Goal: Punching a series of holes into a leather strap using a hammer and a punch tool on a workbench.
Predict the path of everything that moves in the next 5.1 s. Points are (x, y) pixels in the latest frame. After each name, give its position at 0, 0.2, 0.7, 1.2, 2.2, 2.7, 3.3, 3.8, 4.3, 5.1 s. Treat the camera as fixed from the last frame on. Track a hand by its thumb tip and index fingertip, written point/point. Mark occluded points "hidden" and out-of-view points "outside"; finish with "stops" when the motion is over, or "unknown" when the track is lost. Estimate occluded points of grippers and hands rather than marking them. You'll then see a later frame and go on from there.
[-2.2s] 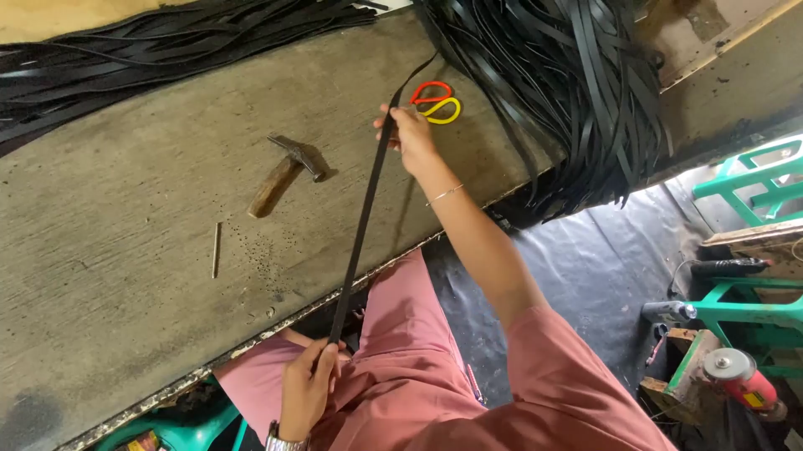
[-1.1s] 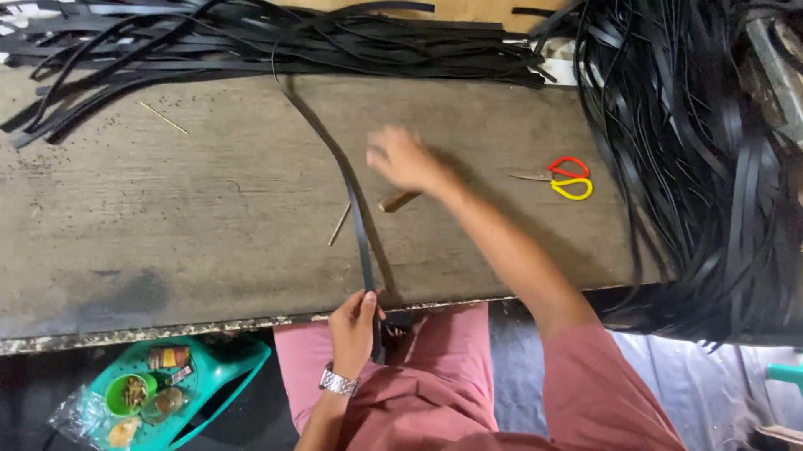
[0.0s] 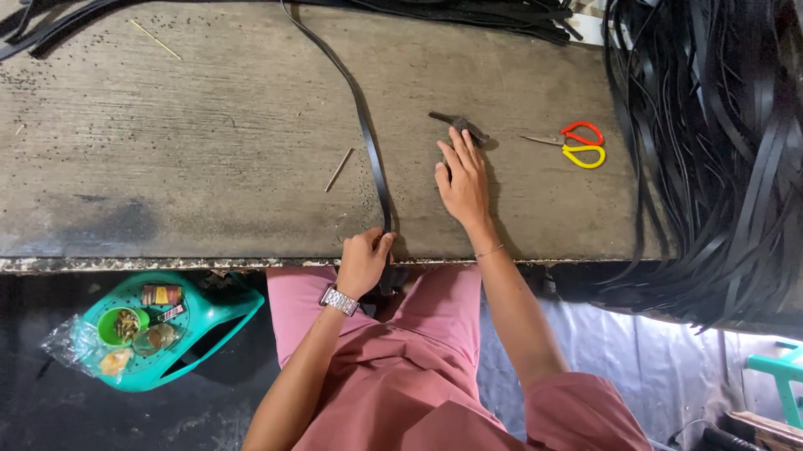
black leather strap: (364, 120) (365, 120) (367, 119) (366, 117) (360, 112) (363, 113) (390, 134) (390, 145) (386, 149) (379, 152)
left hand: (388, 233)/(392, 241) (388, 234)/(391, 242) (389, 236)/(392, 241) (389, 237)/(391, 243) (392, 233)/(389, 249) (389, 234)/(388, 252) (381, 243)/(384, 270) (381, 247)/(389, 273) (386, 255)/(396, 272) (342, 174)/(334, 168)
right hand: (440, 163)/(438, 143) (440, 163)/(439, 144) (441, 164)/(440, 145) (441, 166)/(440, 146) (434, 166)/(440, 143) (370, 171)/(361, 142) (376, 155)/(386, 121) (382, 170)/(382, 132) (379, 181)/(378, 140) (369, 197)/(369, 145)

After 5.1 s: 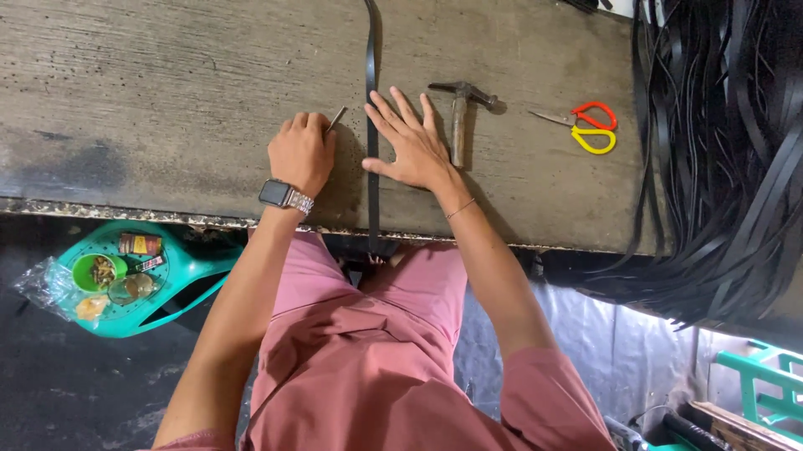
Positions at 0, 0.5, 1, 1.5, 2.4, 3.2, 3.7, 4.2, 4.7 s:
wooden-handled hammer: (460, 111) (460, 111) (460, 111) (460, 111) (460, 111) (460, 111) (460, 111) (462, 113) (443, 142)
thin metal hole punch: (330, 127) (331, 121) (343, 120) (353, 147) (358, 145) (360, 146) (366, 155) (369, 158) (374, 164)
left hand: (332, 135)/(323, 128) (323, 130)/(320, 130) (347, 135)/(354, 126) (362, 151)/(358, 156) (364, 154)/(365, 159) (367, 157)/(364, 159) (366, 163)/(366, 166) (370, 162)/(370, 164) (373, 169)/(375, 165)
right hand: (358, 164)/(362, 106) (371, 147)/(370, 99) (364, 143)/(369, 96) (364, 142)/(369, 97) (367, 136)/(366, 95) (366, 137)/(365, 95) (366, 138)/(366, 97) (446, 121)/(471, 116) (428, 150)/(451, 141)

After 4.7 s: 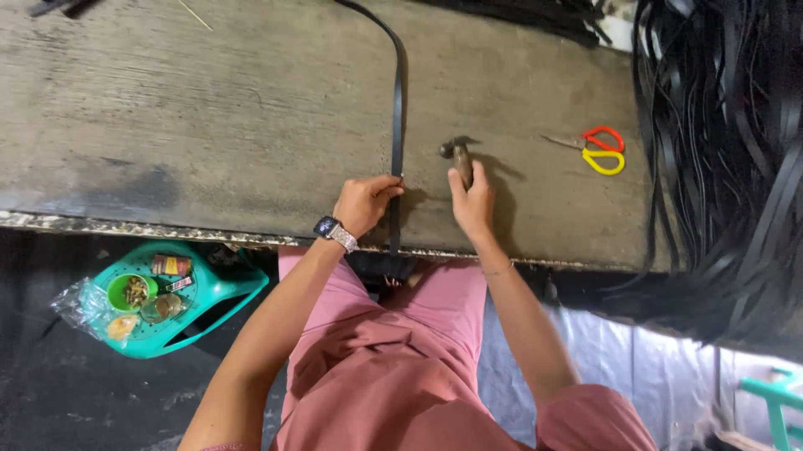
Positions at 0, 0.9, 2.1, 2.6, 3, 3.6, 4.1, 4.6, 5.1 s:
wooden-handled hammer: (462, 163) (456, 167) (431, 183) (436, 195) (488, 154) stops
thin metal hole punch: (400, 182) (397, 176) (396, 183) (399, 186) (401, 182) (401, 186) (380, 154) stops
left hand: (398, 187)/(400, 184) (397, 186)/(397, 182) (398, 186)/(398, 187) (400, 183)/(399, 183) (400, 187)/(399, 185) (399, 187)/(401, 184) (387, 159)/(389, 158) stops
right hand: (448, 169)/(469, 162) (447, 182)/(464, 168) (432, 204)/(438, 197) (433, 216)/(447, 222) (483, 168)/(499, 162) (397, 196)/(402, 183) (395, 193)/(402, 177) stops

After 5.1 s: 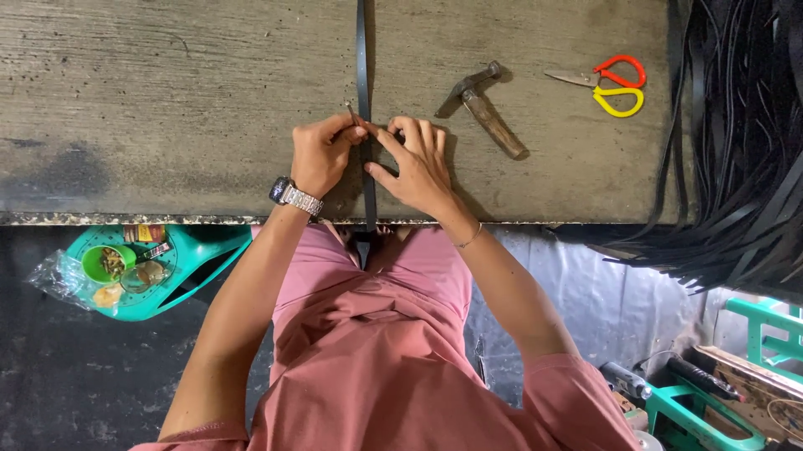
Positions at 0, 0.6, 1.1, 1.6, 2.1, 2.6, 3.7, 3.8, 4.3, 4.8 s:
wooden-handled hammer: (483, 109) (480, 109) (423, 140) (405, 154) (472, 90) (472, 95) (472, 95) (472, 95) (469, 91) (464, 109)
thin metal hole punch: (354, 118) (362, 123) (370, 127) (370, 130) (367, 131) (328, 98) (350, 105) (350, 104) (362, 114) (367, 113)
left hand: (361, 122)/(363, 126) (365, 132)/(367, 135) (364, 135)/(367, 132) (365, 134)/(369, 135) (371, 139)/(368, 138) (338, 96)/(339, 103) (351, 104)/(356, 106) (350, 104)/(356, 107) (360, 119)/(362, 119) (364, 121)/(364, 126)
right hand: (367, 164)/(377, 139) (478, 133)/(496, 115) (418, 172)/(435, 169) (413, 180)/(431, 182) (468, 119)/(481, 92) (368, 159)/(370, 142) (367, 160)/(369, 120) (367, 159)/(369, 121) (438, 124)/(469, 92) (447, 141)/(462, 128)

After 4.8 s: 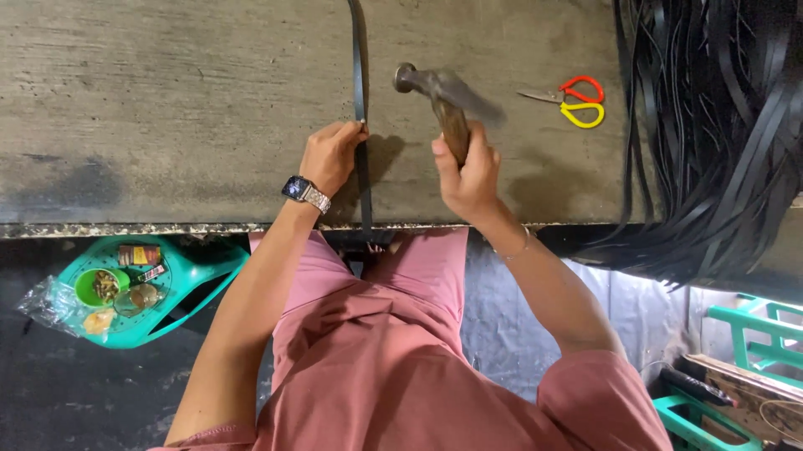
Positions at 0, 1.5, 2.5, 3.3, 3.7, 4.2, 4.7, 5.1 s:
wooden-handled hammer: (449, 115) (450, 108) (450, 108) (450, 108) (450, 108) (450, 108) (451, 101) (396, 119)
thin metal hole punch: (363, 125) (365, 131) (343, 102) (346, 103) (346, 102) (352, 108) (360, 112) (361, 115)
left hand: (360, 132)/(361, 137) (367, 137)/(363, 127) (343, 98)/(346, 102) (348, 102)/(350, 106) (349, 102)/(350, 107) (349, 110)/(355, 112) (355, 116)/(360, 120) (362, 119)/(362, 121)
right hand: (436, 141)/(449, 130) (369, 157)/(374, 146) (358, 154)/(368, 129) (363, 155)/(369, 130) (363, 156)/(370, 130) (363, 155)/(367, 119) (444, 119)/(461, 118) (394, 142)/(412, 151)

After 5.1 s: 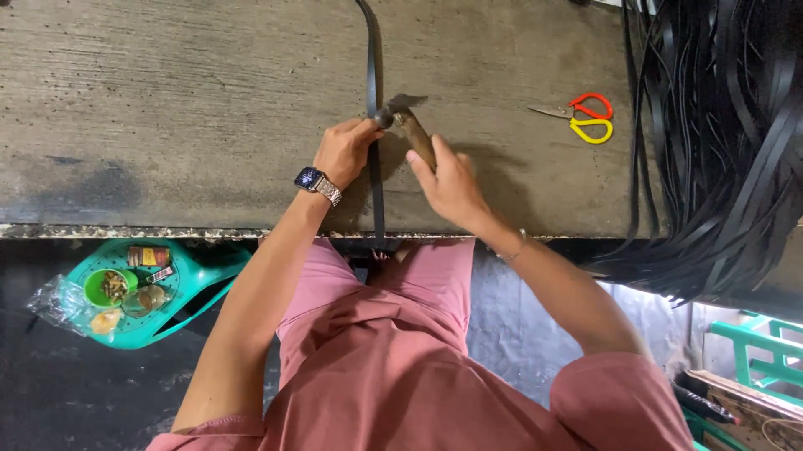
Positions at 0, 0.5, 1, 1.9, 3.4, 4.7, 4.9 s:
wooden-handled hammer: (413, 130) (435, 131) (449, 105) stops
thin metal hole punch: (376, 124) (382, 120) (378, 126) (350, 113) (333, 134) (360, 131) (360, 129)
left hand: (377, 128)/(377, 130) (377, 129)/(376, 130) (382, 133)/(378, 127) (351, 110)/(355, 116) (333, 133)/(340, 137) (364, 132)/(368, 135) (367, 132)/(371, 134)
right hand: (410, 152)/(427, 162) (426, 160)/(442, 170) (408, 133)/(411, 119) (368, 169)/(373, 130) (376, 152)/(363, 134) (369, 184)/(370, 139) (371, 184)/(369, 136)

